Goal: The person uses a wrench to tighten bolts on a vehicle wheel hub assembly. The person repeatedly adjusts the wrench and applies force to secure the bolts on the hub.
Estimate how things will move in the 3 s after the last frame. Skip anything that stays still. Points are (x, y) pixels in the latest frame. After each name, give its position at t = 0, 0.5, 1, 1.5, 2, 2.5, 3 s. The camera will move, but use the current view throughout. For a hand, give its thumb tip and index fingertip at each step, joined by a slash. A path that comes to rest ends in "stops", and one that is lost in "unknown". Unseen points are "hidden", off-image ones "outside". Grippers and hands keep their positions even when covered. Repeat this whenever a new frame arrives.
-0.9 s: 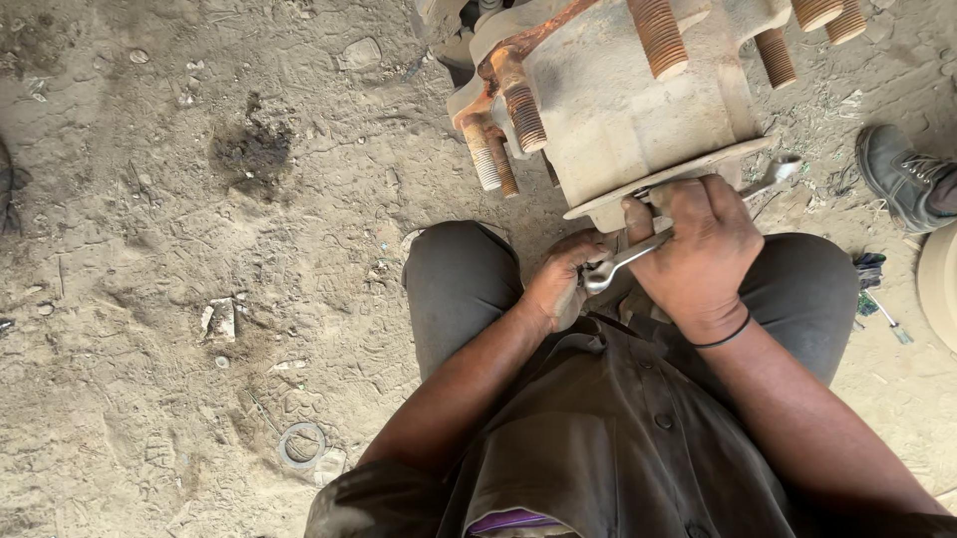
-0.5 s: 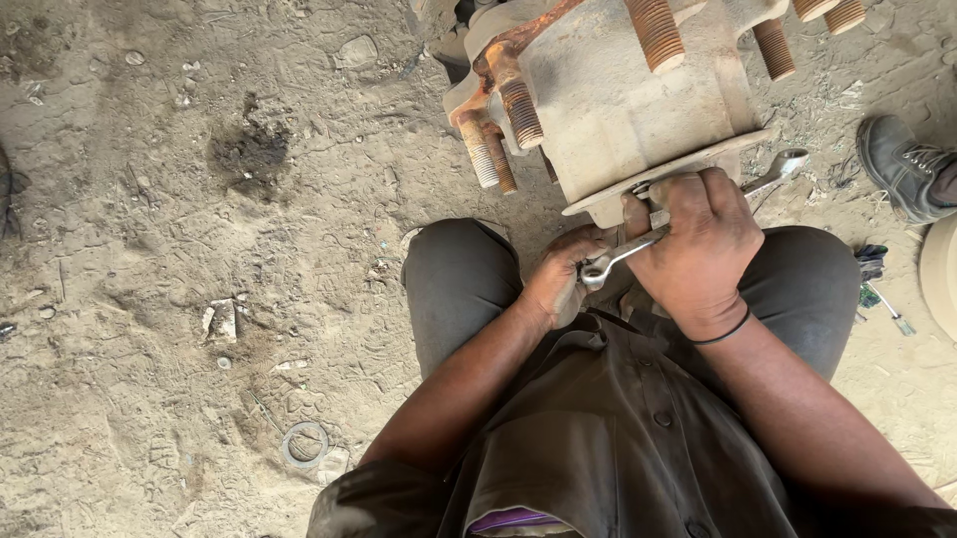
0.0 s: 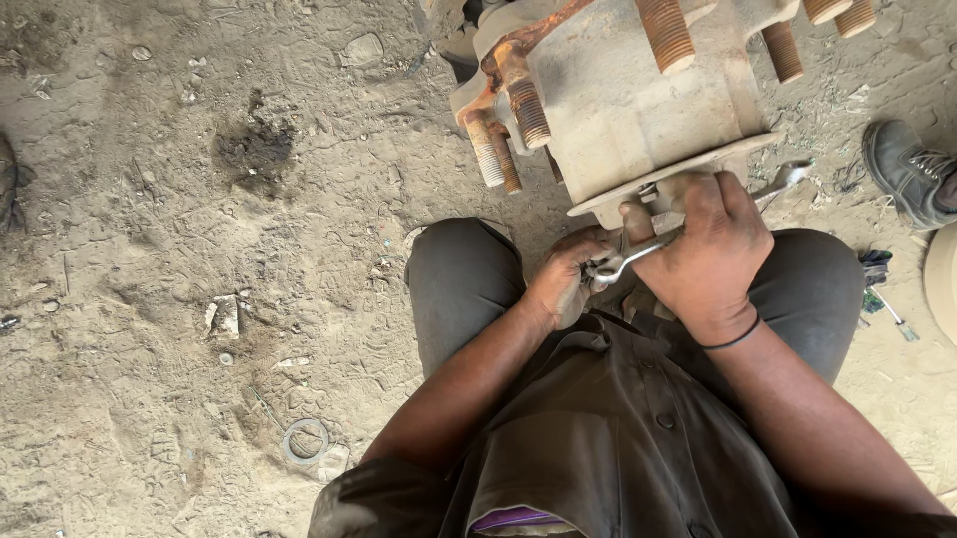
silver ring wrench: (700, 224) (697, 224) (696, 223) (694, 225) (700, 225) (680, 251) (792, 197)
small steel bolt: (649, 193) (648, 191) (646, 192) (645, 195) (647, 195) (619, 234) hidden
left hand: (601, 244)/(608, 251) (598, 244)/(609, 250) (599, 243)/(608, 249) (595, 237)/(609, 238) (593, 235)/(611, 235) (589, 230)/(609, 235) (586, 228)/(612, 234)
right hand: (632, 201)/(672, 199) (633, 198)/(671, 198) (636, 197)/(670, 197) (639, 204)/(668, 202) (634, 200)/(672, 198) (619, 240)/(644, 233) (721, 175)/(752, 148)

